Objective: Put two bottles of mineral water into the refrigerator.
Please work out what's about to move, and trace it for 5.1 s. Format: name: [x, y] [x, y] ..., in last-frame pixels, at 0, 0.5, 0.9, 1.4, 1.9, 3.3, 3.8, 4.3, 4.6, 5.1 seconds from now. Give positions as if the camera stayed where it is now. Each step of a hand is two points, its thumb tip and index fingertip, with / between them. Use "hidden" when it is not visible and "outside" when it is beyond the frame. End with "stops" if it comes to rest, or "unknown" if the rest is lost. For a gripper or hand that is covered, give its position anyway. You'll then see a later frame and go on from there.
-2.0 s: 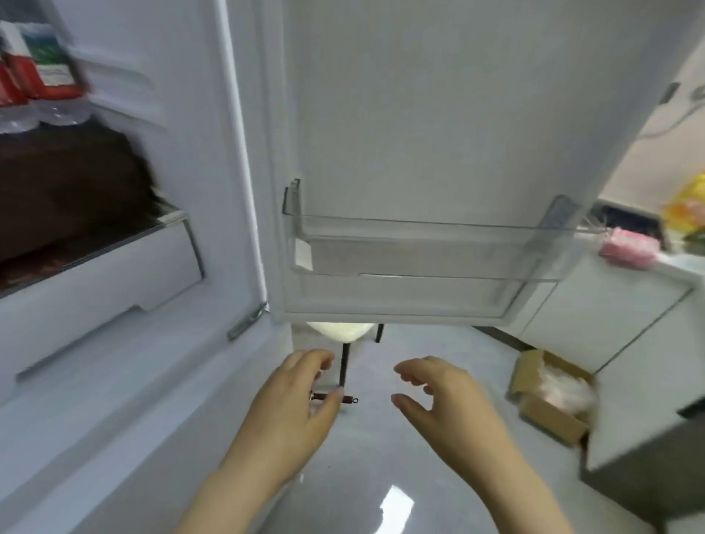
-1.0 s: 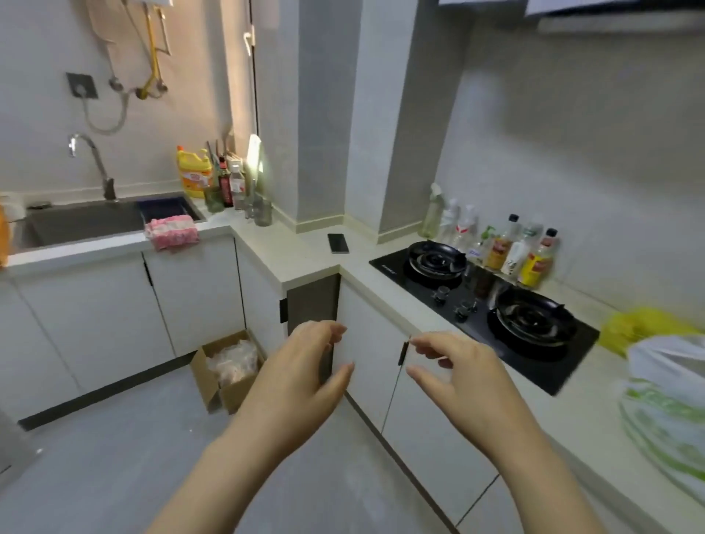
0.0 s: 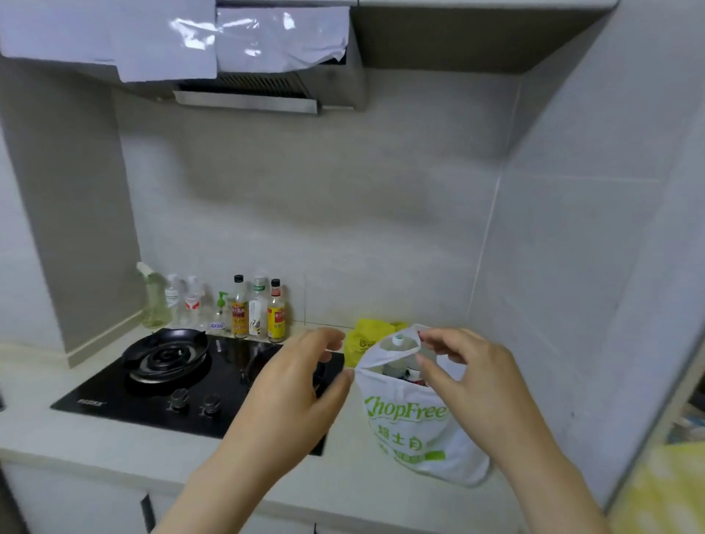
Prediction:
white shopping bag with green lettering: [419, 416] [419, 416] [419, 416] [419, 416] [429, 385] [427, 374] stops
left hand: [352, 365]/[351, 328] [382, 337]/[383, 314] [381, 325]/[385, 312] [398, 350]/[401, 341] [415, 356]/[414, 335] [395, 338]/[393, 330] [403, 347]/[401, 339] [401, 361]/[401, 347] [401, 361]/[403, 341] [397, 366]/[394, 344]
right hand: [417, 359]/[414, 335] [432, 341]/[431, 326] [421, 331]/[424, 321] [429, 343]/[430, 335] [433, 342]/[432, 335] [412, 337]/[432, 317] [416, 342]/[416, 332] [414, 348]/[414, 339] stops

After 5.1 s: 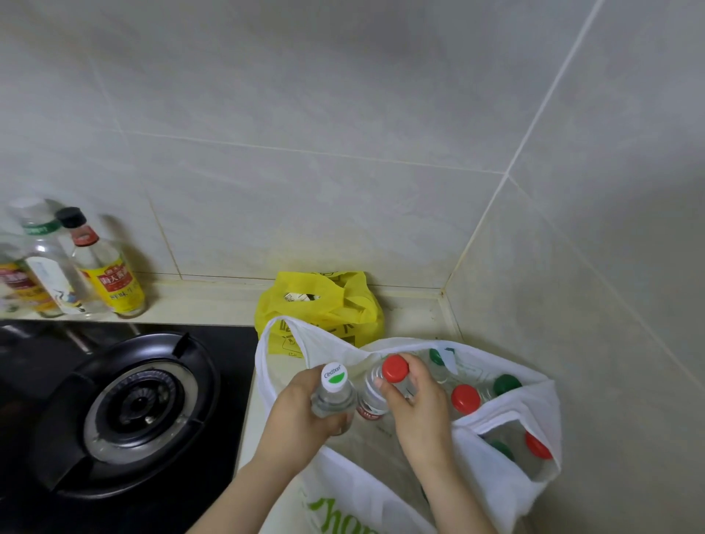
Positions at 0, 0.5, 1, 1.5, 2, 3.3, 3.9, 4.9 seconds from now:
white-capped water bottle with dark green label: [334, 396] [326, 365] [218, 24] hidden hidden hidden hidden hidden
red-capped water bottle with red label: [381, 391] [393, 374] [496, 134] hidden hidden hidden hidden hidden
left hand: [351, 417]/[344, 374] [352, 371]/[338, 333] unknown
right hand: [375, 379]/[383, 364] [397, 337]/[411, 326] unknown

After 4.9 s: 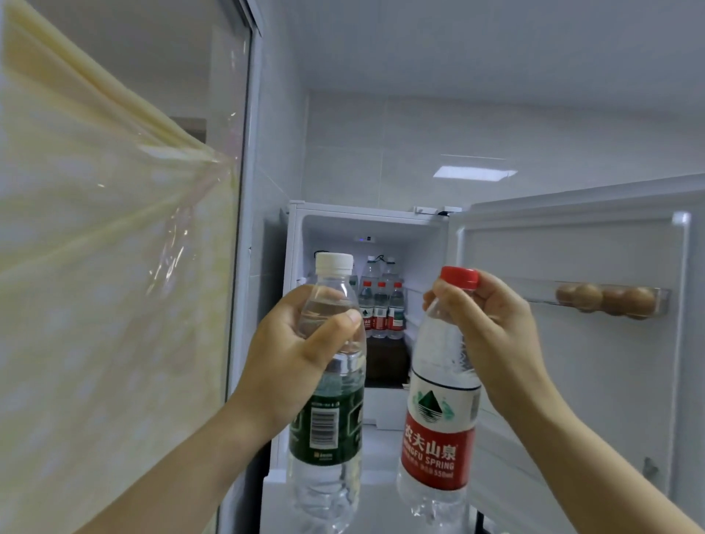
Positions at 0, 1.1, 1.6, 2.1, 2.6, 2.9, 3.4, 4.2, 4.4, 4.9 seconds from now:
white-capped water bottle with dark green label: [327, 394] [341, 308] [332, 303] [338, 301] [335, 306] stops
red-capped water bottle with red label: [443, 402] [387, 310] [366, 302] [367, 302] [367, 309] [366, 308] [366, 308] [366, 307] [369, 308] [388, 309]
left hand: [359, 317]/[350, 305] [352, 280]/[351, 276] [343, 280]/[341, 278] [345, 282]/[342, 279] [345, 291]/[338, 286] [345, 292]/[337, 291] [343, 313]/[331, 294] [341, 312]/[325, 294] stops
right hand: [437, 286]/[434, 286] [391, 269]/[390, 270] [369, 271]/[368, 271] [366, 276]/[366, 278] [366, 286]/[367, 288] [367, 285]/[366, 286] [367, 285]/[366, 285] [368, 286]/[367, 285] [372, 285]/[372, 286] [390, 287]/[392, 288]

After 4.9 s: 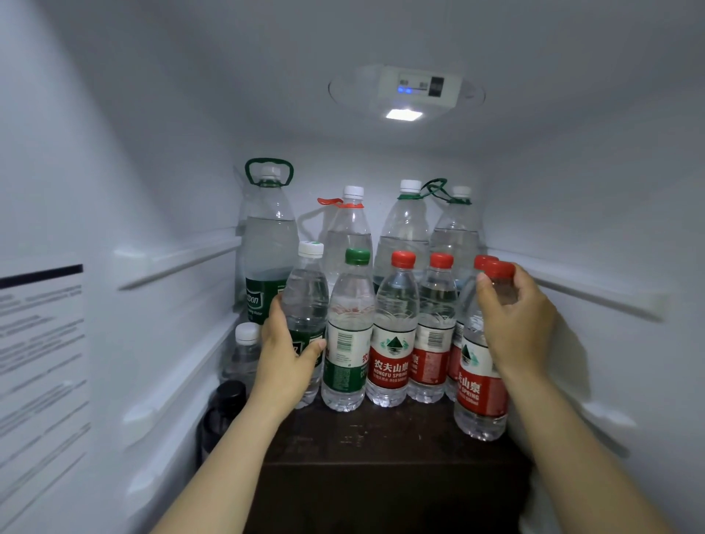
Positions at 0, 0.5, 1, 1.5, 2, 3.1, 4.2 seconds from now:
white-capped water bottle with dark green label: [304, 325] [304, 326] [304, 325] [289, 325] [289, 325] hidden hidden
red-capped water bottle with red label: [486, 355] [500, 355] [504, 356] [510, 367] [510, 367] hidden hidden
left hand: [325, 339]/[280, 288] [325, 341]/[279, 290] [332, 346]/[295, 306] [377, 366]/[336, 283] unknown
right hand: [482, 273]/[485, 275] [498, 273]/[503, 280] [485, 276]/[518, 263] [502, 302]/[531, 243] unknown

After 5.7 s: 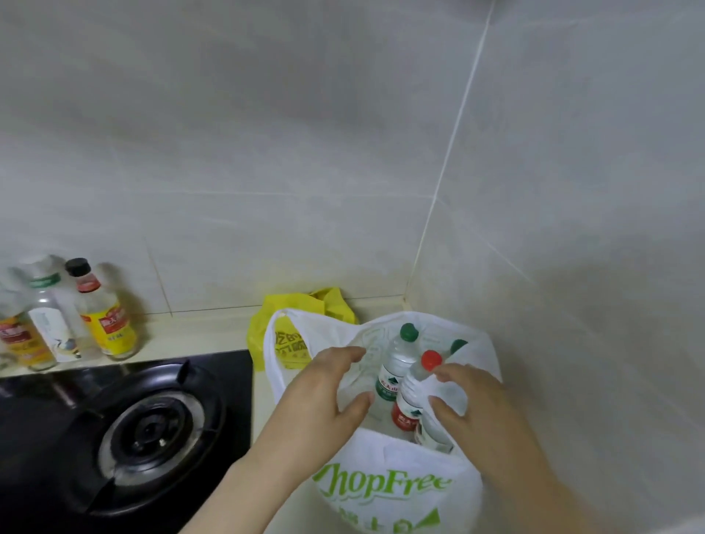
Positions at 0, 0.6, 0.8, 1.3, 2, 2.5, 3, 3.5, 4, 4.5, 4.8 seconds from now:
green-capped water bottle with green and white label: [397, 363] [397, 363] [397, 363] [396, 362] [340, 394] [330, 405] [333, 412] [324, 390] [291, 300] [160, 116] outside
red-capped water bottle with red label: [414, 393] [420, 382] [418, 382] [419, 381] [385, 398] [375, 406] [377, 411] [367, 386] [351, 281] [300, 49] outside
left hand: [371, 389]/[368, 343] [385, 358]/[381, 330] [396, 348]/[390, 324] [411, 341]/[408, 330] [355, 376]/[352, 358] [345, 394]/[338, 368] [347, 420]/[332, 379] [337, 403]/[329, 368] [301, 291]/[291, 246] outside unknown
right hand: [431, 401]/[427, 370] [426, 358]/[428, 338] [423, 362]/[425, 345] [423, 363]/[423, 352] [389, 379]/[390, 372] [373, 408]/[378, 376] [366, 427]/[375, 395] [353, 396]/[368, 375] [344, 277]/[344, 247] outside outside

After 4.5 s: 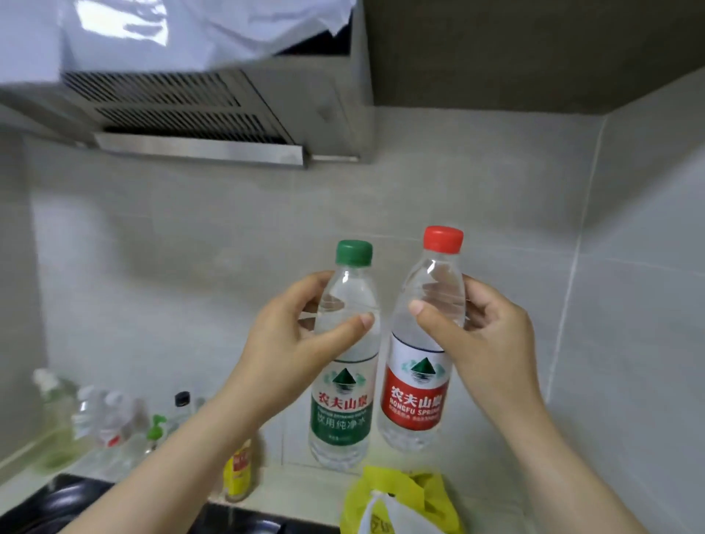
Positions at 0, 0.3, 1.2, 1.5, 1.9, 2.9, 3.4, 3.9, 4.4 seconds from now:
green-capped water bottle with green and white label: [345, 358] [296, 350] hidden hidden hidden hidden hidden hidden hidden
red-capped water bottle with red label: [424, 341] [375, 321] hidden hidden hidden hidden hidden hidden hidden
left hand: [368, 320]/[357, 284] [315, 293]/[299, 256] unknown
right hand: [415, 307]/[421, 285] [356, 278]/[367, 256] unknown

